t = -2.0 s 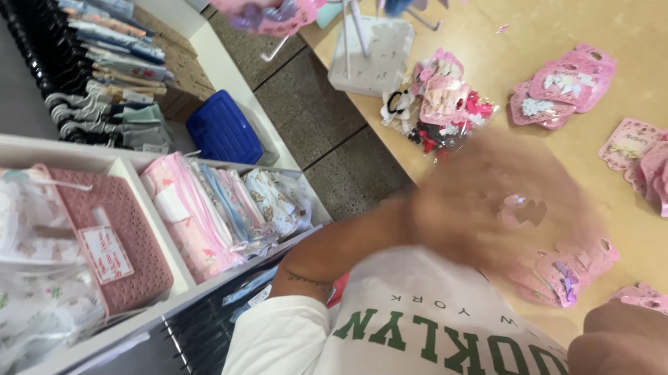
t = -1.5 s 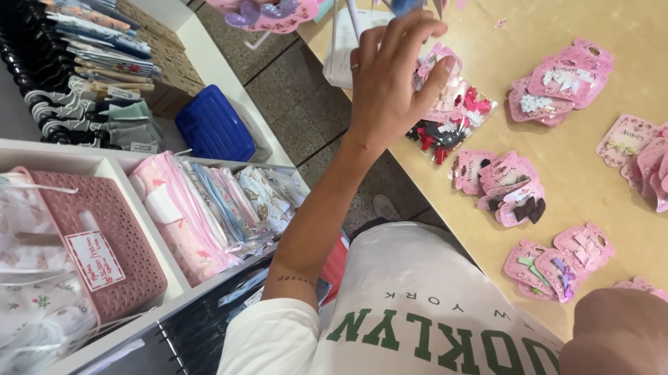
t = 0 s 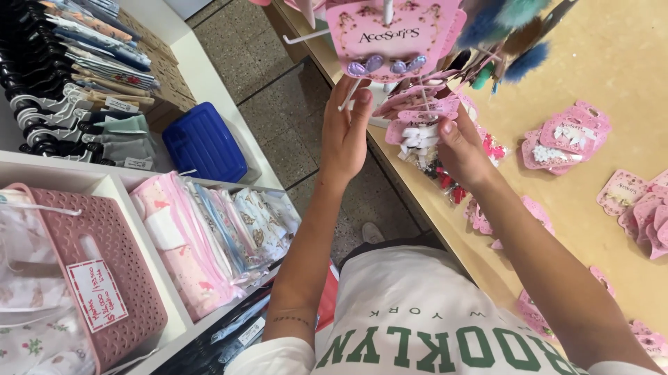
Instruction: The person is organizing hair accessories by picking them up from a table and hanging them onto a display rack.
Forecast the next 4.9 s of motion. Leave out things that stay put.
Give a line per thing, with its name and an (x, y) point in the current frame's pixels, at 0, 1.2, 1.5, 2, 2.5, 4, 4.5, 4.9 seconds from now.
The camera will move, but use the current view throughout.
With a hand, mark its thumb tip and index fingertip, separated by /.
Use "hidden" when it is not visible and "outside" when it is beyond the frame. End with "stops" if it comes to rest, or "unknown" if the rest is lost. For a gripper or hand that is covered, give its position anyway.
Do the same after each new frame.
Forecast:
stack of pink cards with cream bows: (409, 96) (412, 90) (414, 91) (405, 111) (415, 114) (437, 134) (451, 137) (467, 136)
stack of pink cards with white and beige bows: (420, 127) (425, 137) (427, 143) (430, 139) (439, 142) (537, 172) (548, 205) (537, 228)
left hand: (367, 97)/(363, 64) (383, 80)/(393, 51) (387, 96)/(398, 60) (412, 145)/(403, 78) (393, 137)/(408, 87) (419, 132)/(411, 103) (431, 137)/(418, 114) (443, 140)/(424, 110)
right hand: (444, 124)/(432, 88) (445, 115)/(430, 108) (448, 119)/(413, 122) (450, 125)/(404, 140) (458, 129)/(426, 156) (544, 181)/(521, 188) (538, 214)/(526, 206) (524, 232)/(523, 220)

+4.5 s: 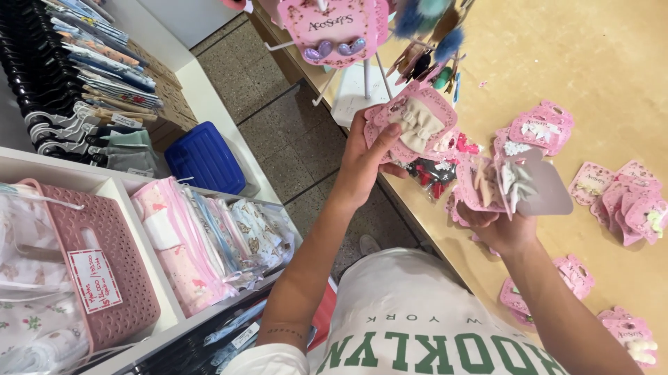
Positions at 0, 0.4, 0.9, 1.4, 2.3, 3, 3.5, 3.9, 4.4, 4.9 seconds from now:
stack of pink cards with cream bows: (413, 125) (425, 121) (536, 199) (667, 281) outside outside outside outside outside outside
stack of pink cards with white and beige bows: (506, 184) (504, 211) (569, 271) outside outside outside outside outside outside outside
pile of pink cards with pastel clips: (626, 201) (626, 201) (626, 201) (626, 201) (626, 201) (626, 201) (619, 192) (596, 183) stops
left hand: (393, 122)/(386, 108) (401, 122)/(390, 103) (524, 202)/(507, 165) outside/(655, 247) outside outside (633, 242)/outside (666, 255)/outside outside outside
right hand: (499, 194)/(486, 187) (493, 216)/(491, 204) (545, 255)/(559, 246) (650, 310)/outside outside outside outside outside outside outside

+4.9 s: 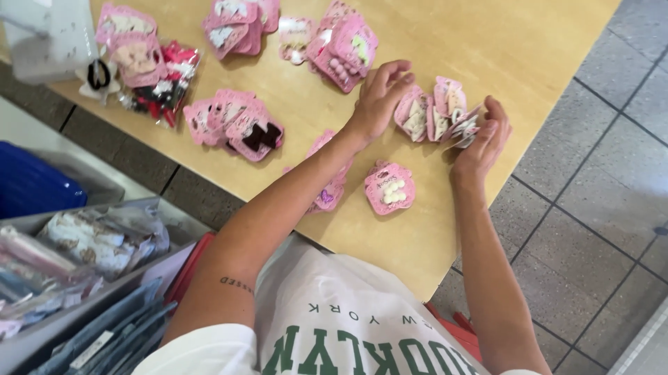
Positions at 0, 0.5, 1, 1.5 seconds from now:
pile of pink cards with pastel clips: (339, 46) (339, 46) (343, 50) (353, 42)
left hand: (411, 80)/(409, 69) (400, 200)/(400, 162) (345, 76)/(319, 43) (409, 104)/(405, 62)

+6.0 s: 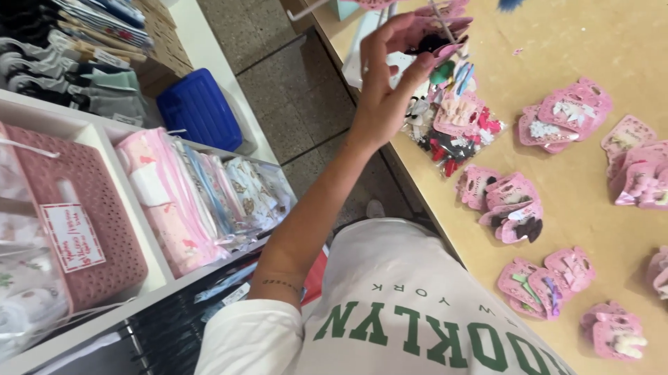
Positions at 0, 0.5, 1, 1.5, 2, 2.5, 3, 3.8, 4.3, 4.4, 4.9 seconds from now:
bunch of cards with green and blue clips: (440, 47) (442, 52) (439, 53) (439, 52) (444, 50) (440, 56) (431, 67) (434, 66) (419, 81) (424, 72) (425, 74)
left hand: (423, 65)/(409, 21) (443, 80)/(404, 13) (448, 64)/outside (426, 17)/outside (428, 10)/outside (424, 12)/outside (415, 32)/(407, 28) (400, 41)/(398, 37) (394, 43)/(391, 47) (394, 41)/(389, 45) (401, 43)/(394, 43)

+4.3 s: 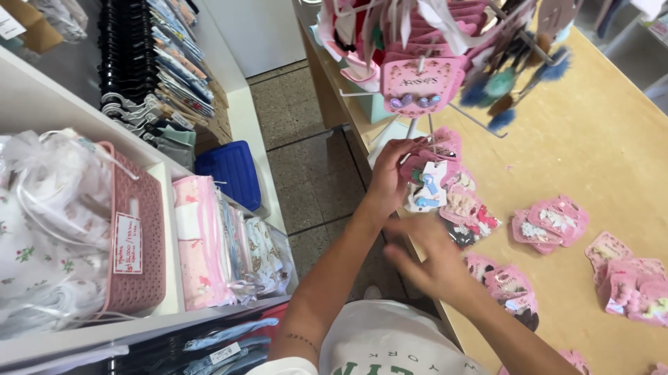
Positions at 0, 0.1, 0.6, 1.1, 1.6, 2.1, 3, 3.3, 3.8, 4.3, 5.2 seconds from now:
bunch of cards with green and blue clips: (428, 170) (432, 164) (434, 164) (434, 174) (436, 178) (450, 252) outside outside outside outside (508, 170)
left hand: (411, 140)/(408, 143) (411, 139)/(407, 142) (416, 141)/(411, 141) (418, 146)/(418, 146) (419, 153)/(419, 154) (423, 230)/(422, 233) (518, 374)/(514, 366) outside outside outside (407, 303)/(408, 302)
right hand: (389, 249)/(383, 225) (404, 220)/(417, 191) (420, 182)/(465, 121) (434, 172)/(443, 149) (444, 164)/(445, 155) (458, 234)/(432, 243) outside outside outside outside (517, 151)/(525, 162)

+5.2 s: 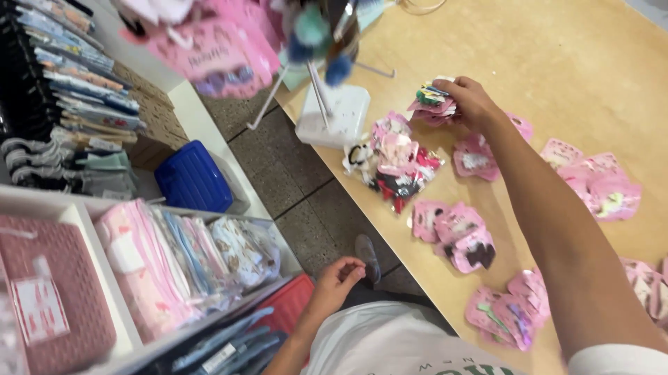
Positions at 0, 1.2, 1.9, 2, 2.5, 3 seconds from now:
bunch of cards with green and blue clips: (434, 103) (482, 80) (450, 84) stops
left hand: (363, 270)/(365, 268) (416, 69)/(415, 39) (406, 145)/(402, 126) (406, 162)/(403, 145) (467, 293)/(509, 263) (478, 360)/(519, 339)
right hand: (436, 80)/(449, 89) (480, 63)/(493, 66) (461, 59)/(476, 47) (475, 44)/(486, 33) (363, 201)/(357, 189) (348, 263)/(343, 260)

